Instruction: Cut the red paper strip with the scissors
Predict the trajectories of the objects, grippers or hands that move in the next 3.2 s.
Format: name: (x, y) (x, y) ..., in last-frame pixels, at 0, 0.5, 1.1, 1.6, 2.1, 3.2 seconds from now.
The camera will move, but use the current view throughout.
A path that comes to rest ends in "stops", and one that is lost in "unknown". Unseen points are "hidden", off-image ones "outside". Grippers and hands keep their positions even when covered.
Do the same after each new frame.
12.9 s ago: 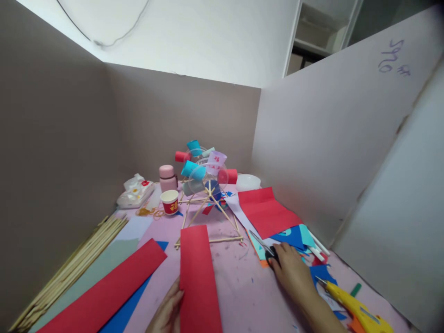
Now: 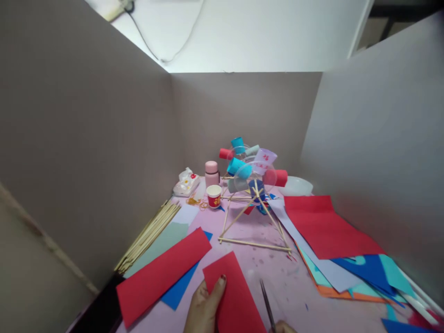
red paper strip: (236, 298) (238, 318) outside outside (253, 326) (240, 299)
black-handled scissors: hidden hidden outside outside (289, 322) (279, 322)

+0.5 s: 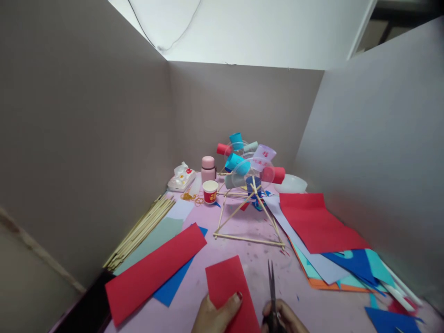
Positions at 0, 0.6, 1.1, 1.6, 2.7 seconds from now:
red paper strip: (234, 313) outside outside (249, 320) (237, 294)
black-handled scissors: hidden (266, 328) (272, 326) (284, 315) (274, 315)

